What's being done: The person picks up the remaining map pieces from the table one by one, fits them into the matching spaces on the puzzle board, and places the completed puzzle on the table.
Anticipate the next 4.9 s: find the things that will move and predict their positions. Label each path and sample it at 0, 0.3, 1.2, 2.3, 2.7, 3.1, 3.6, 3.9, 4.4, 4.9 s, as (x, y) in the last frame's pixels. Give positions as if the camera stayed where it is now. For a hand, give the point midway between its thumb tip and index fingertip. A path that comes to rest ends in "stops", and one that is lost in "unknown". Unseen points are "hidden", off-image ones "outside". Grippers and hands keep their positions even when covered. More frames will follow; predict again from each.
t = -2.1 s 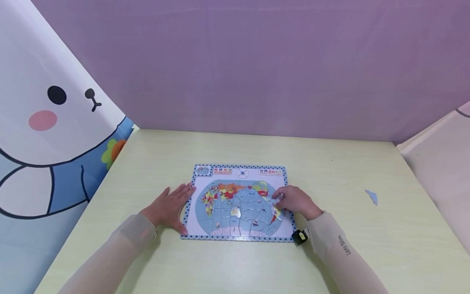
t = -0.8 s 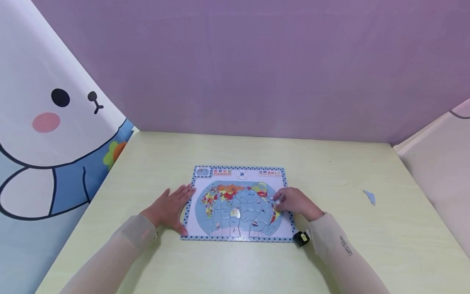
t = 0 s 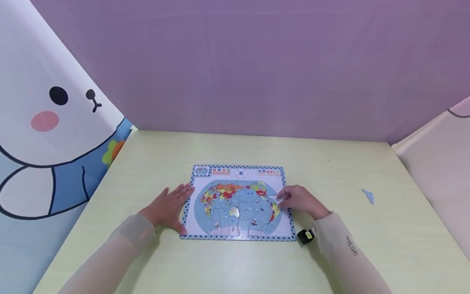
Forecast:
right hand: (276, 203) (279, 203) (293, 195) (311, 192) (322, 190) (333, 193) (343, 194) (351, 195) (362, 194) (372, 194)

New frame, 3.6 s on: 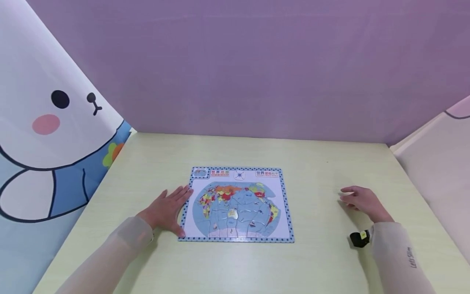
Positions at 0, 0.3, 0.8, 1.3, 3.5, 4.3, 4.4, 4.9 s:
light blue puzzle piece: (366, 197) (366, 197) (366, 197) (366, 197) (363, 206) (348, 204) (346, 204) (333, 204)
right hand: (340, 195) (348, 196) (358, 195) (368, 195) (364, 203) (349, 200) (347, 200) (334, 202)

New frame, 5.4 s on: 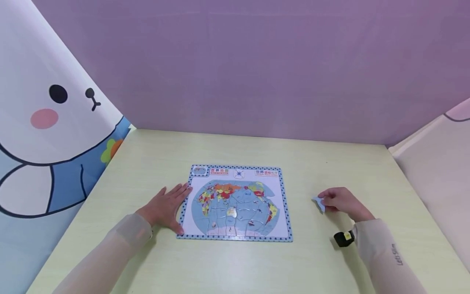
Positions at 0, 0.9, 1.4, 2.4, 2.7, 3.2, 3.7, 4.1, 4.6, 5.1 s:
light blue puzzle piece: (319, 204) (300, 201) (293, 201) (286, 201) (283, 201) (279, 201) (276, 201) stops
right hand: (320, 201) (300, 198) (293, 198) (285, 199) (282, 198) (278, 198) (275, 197) stops

